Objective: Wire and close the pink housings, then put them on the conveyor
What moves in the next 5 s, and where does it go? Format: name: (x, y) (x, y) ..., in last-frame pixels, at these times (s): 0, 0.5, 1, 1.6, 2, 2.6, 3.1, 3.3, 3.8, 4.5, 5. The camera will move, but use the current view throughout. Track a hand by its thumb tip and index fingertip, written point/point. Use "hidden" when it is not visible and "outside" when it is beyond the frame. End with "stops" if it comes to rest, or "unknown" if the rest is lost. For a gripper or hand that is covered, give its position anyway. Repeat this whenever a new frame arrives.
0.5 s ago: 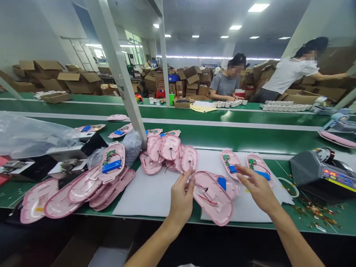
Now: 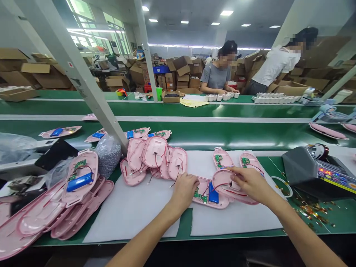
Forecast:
pink housing cover with wires: (233, 185) (205, 176) (204, 180) (214, 175) (215, 173) (200, 179) (197, 181) (202, 181) (197, 191) (213, 127) (223, 135)
pink housing base with battery: (210, 194) (209, 197) (209, 197) (209, 197) (209, 197) (209, 197) (209, 197) (209, 197) (199, 204) (211, 132) (223, 140)
pink housing base with battery: (160, 135) (160, 135) (160, 135) (160, 135) (160, 135) (160, 135) (160, 135) (160, 135) (160, 135) (173, 130) (200, 202)
left hand: (197, 182)/(198, 187) (196, 176)/(196, 174) (201, 179)/(196, 172) (201, 174)/(192, 171) (201, 173)/(191, 172) (200, 179)/(201, 175) (198, 181)/(200, 176) (197, 181)/(199, 177) (187, 209)/(202, 191) (179, 118)/(178, 116) (183, 199)/(183, 189)
right hand: (235, 176)/(225, 172) (208, 170)/(199, 167) (203, 175)/(207, 173) (310, 173)/(298, 176) (321, 176)/(318, 179) (202, 174)/(202, 176) (199, 175)/(201, 177) (202, 173)/(209, 170) (207, 212)/(198, 186) (211, 133)/(219, 123) (183, 143)/(185, 141)

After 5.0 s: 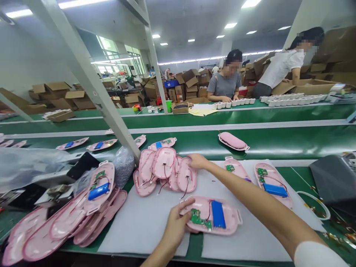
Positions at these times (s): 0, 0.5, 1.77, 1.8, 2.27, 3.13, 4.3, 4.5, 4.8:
pink housing cover with wires: (187, 174) (245, 188) (208, 195) (208, 195) (209, 200) (205, 189) (207, 189) (207, 190) (196, 193)
pink housing base with battery: (211, 216) (209, 214) (205, 213) stops
left hand: (192, 212)/(193, 201) (197, 213)/(202, 215) (187, 192)/(188, 191) (190, 192)/(192, 191) (197, 197)/(199, 199) (199, 187)/(194, 183) unknown
right hand: (191, 152)/(194, 150) (256, 185)/(263, 178) (221, 192)/(220, 193) (220, 191)/(219, 192) (219, 187)/(221, 188) (195, 179)/(199, 177) outside (325, 196)/(326, 199) (198, 189)/(201, 193)

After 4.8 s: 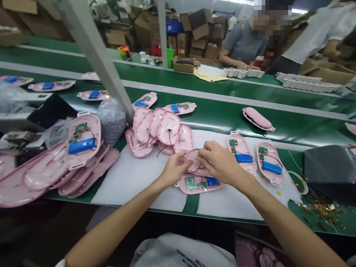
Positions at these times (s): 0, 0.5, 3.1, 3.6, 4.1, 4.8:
pink housing cover with wires: (197, 162) (207, 161) (231, 116) stops
pink housing cover with wires: (184, 139) (184, 139) (184, 139) (182, 141) (231, 165) (196, 169)
pink housing base with battery: (179, 108) (179, 108) (189, 184) (189, 188) (196, 191) (199, 185)
left hand: (196, 162)/(196, 156) (190, 164)/(192, 158) (171, 172)/(171, 173) (172, 169)/(173, 171) (181, 167)/(180, 168) (190, 170)/(184, 158)
right hand: (202, 158)/(203, 162) (198, 157)/(205, 153) unknown

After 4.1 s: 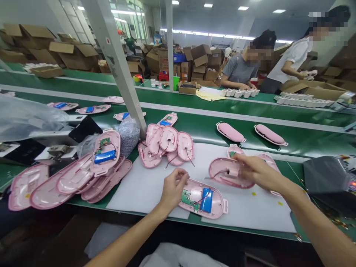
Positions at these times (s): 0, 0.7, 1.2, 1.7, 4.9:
pink housing cover with wires: (231, 173) (202, 176) (196, 165) (194, 164) (212, 131)
pink housing base with battery: (201, 199) (203, 192) (203, 192) (203, 192) (211, 134)
pink housing base with battery: (168, 120) (168, 120) (168, 120) (168, 120) (188, 190)
left hand: (187, 174)/(186, 176) (196, 177)/(189, 167) (190, 166)/(184, 167) (193, 166)/(185, 165) (173, 183)/(179, 183)
right hand: (243, 170)/(230, 162) (200, 172)/(204, 170) (327, 178)/(312, 182) (345, 193)/(346, 196) (197, 139)/(191, 126)

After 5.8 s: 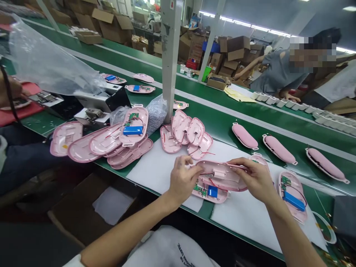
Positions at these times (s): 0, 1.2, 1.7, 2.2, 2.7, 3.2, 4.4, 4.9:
pink housing cover with wires: (221, 176) (208, 156) (210, 157) (213, 159) (197, 161) (201, 162) (238, 114) (243, 120)
pink housing base with battery: (209, 192) (209, 192) (209, 192) (209, 192) (209, 192) (209, 192) (235, 117) (242, 124)
left hand: (202, 168)/(204, 169) (201, 154)/(195, 155) unknown
right hand: (233, 167)/(227, 165) (275, 170)/(272, 168) outside outside (198, 157)/(200, 159) (205, 155)/(207, 151) (229, 122)/(242, 116) unknown

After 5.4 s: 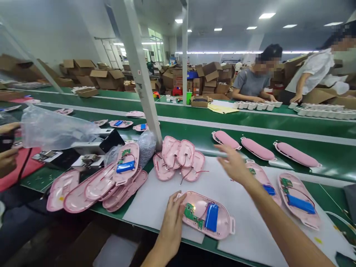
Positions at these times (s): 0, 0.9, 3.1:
pink housing cover with wires: (186, 154) (211, 210) hidden
left hand: (181, 205)/(186, 197) (190, 208)/(195, 207) unknown
right hand: (208, 154)/(200, 142) (220, 198)/(215, 199) outside

